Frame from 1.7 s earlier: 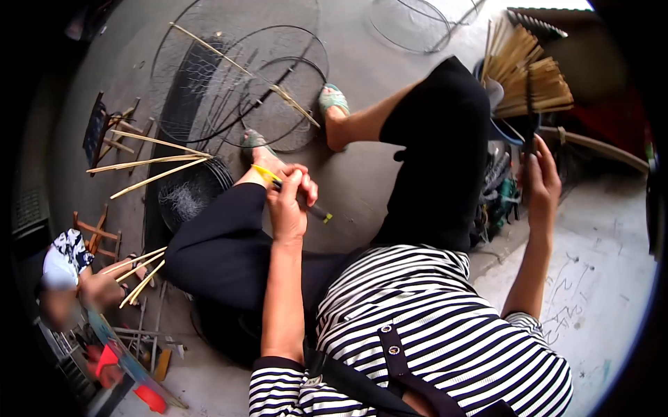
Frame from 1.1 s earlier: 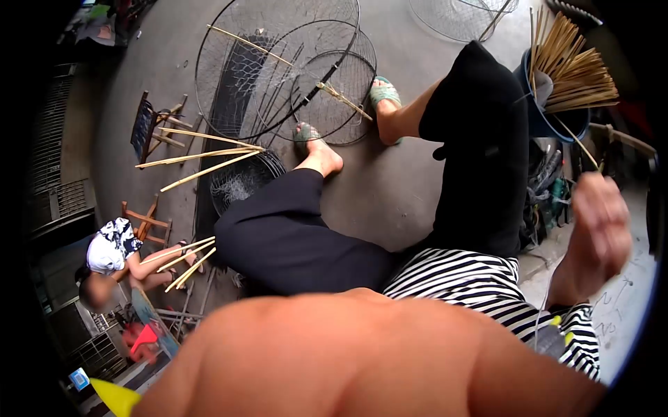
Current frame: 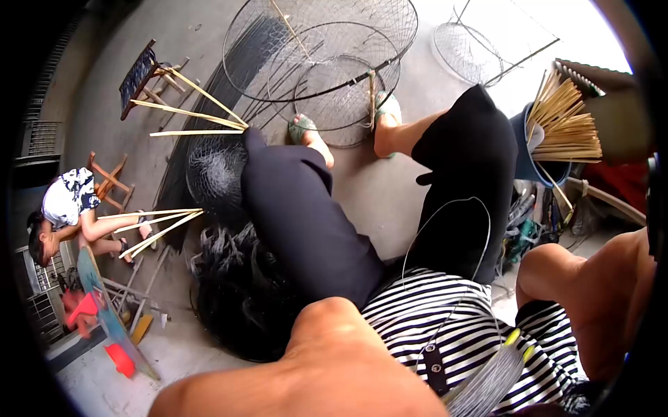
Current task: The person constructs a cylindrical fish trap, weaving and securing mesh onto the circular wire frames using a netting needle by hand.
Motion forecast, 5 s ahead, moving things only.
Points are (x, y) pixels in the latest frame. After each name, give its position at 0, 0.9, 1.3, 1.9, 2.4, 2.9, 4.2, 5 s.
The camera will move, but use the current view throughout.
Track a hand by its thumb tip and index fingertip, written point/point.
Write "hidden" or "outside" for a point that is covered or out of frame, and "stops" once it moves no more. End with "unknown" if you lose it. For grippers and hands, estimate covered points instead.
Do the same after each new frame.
yellow netting needle with grey line: (488, 384) hidden hidden (425, 292) (366, 257) (372, 239) (615, 142) (439, 221)
left hand: (337, 413)/(338, 393) outside outside (419, 355)/(434, 329) (329, 186)/(346, 168) (339, 168)/(359, 160) (145, 288)/(157, 286) (365, 256)/(349, 256)
right hand: (517, 270)/(506, 273) (600, 311)/(608, 321) (612, 246)/(623, 246) (464, 215)/(468, 213) (462, 220)/(464, 216) (476, 242)/(477, 242) (592, 163)/(592, 155) (422, 252)/(412, 231)

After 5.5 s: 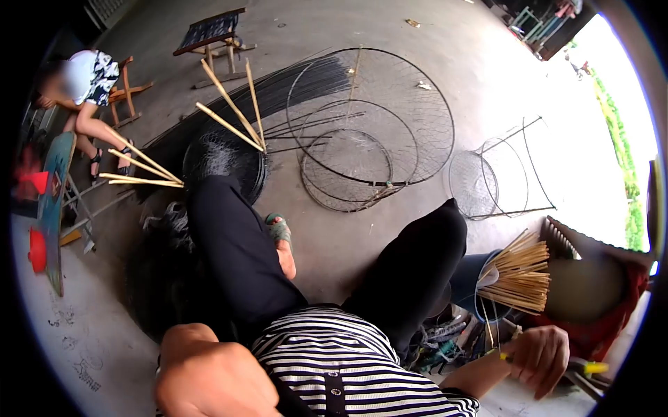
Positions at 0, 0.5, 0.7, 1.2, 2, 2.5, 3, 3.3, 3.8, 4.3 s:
yellow netting needle with grey line: (553, 362) (391, 206) (379, 204) (488, 180) (457, 234) (444, 258) (450, 266) (500, 265) (366, 295) (341, 323)
large cylindrical mesh fish trap: (365, 130) (365, 130) (365, 130) (389, 138) (327, 174) (342, 231) (353, 230) (352, 227) (346, 224) (351, 221)
left hand: outside (230, 368)/(238, 293) outside/(309, 360) unknown
right hand: (551, 385)/(539, 391) (408, 193)/(407, 168) (393, 192)/(393, 181) (465, 175)/(462, 168) (442, 229)/(446, 213) (439, 264)/(451, 245) (407, 268)/(416, 254) (475, 253)/(473, 249) (385, 293)/(392, 281) (346, 319)/(348, 303)

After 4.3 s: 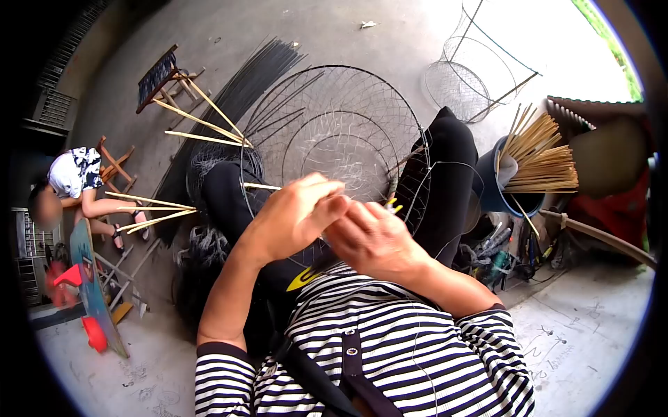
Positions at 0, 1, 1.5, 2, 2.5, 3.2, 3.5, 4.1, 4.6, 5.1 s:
yellow netting needle with grey line: (339, 248) (422, 211) (386, 198) (362, 187) (386, 188) (351, 184) (368, 179) (327, 191) (344, 190) (331, 189)
large cylindrical mesh fish trap: (336, 162) (333, 167) (330, 168) (323, 167) (319, 169) (313, 169) (310, 170) (300, 174) (297, 175) (291, 175)
left hand: (344, 202)/(339, 185) (335, 162)/(375, 155) (339, 161)/(383, 158) (341, 187)/(349, 164) (298, 176)/(321, 165) (314, 182)/(330, 167) (279, 185)/(298, 173) (294, 190)/(314, 175) (286, 194)/(307, 176) (292, 188)/(313, 175)
right hand: (344, 242)/(336, 224) (419, 224)/(422, 198) (383, 208)/(396, 200) (372, 201)/(364, 167) (395, 198)/(380, 176) (360, 196)/(344, 162) (369, 189)/(354, 163) (337, 202)/(320, 171) (371, 194)/(333, 178) (337, 199)/(321, 171)

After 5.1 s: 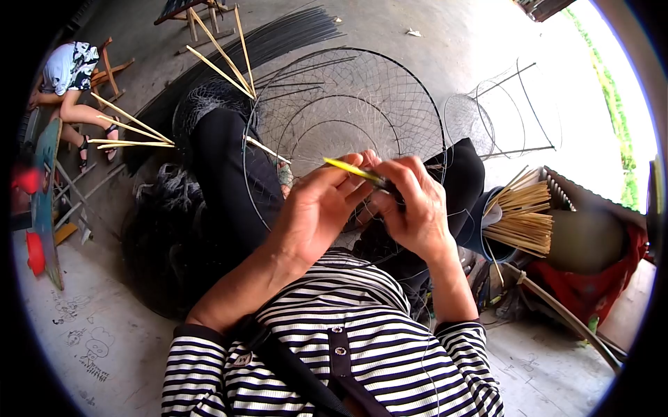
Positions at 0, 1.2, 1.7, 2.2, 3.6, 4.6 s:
yellow netting needle with grey line: (374, 179) (314, 152) (310, 161) (310, 158) (283, 165) (437, 121)
large cylindrical mesh fish trap: (342, 148) (351, 167) (344, 167) (345, 165) (341, 163) (323, 139)
left hand: (334, 162)/(361, 158) (205, 144)/(216, 156) (265, 151)/(273, 153) (264, 150)/(274, 154) (273, 202)/(274, 188) (228, 71)/(215, 51)
right hand: (372, 191)/(375, 157) (331, 152)/(336, 155) (323, 163)/(328, 167) (324, 161)/(328, 164) (306, 186)/(306, 174) (488, 138)/(481, 127)

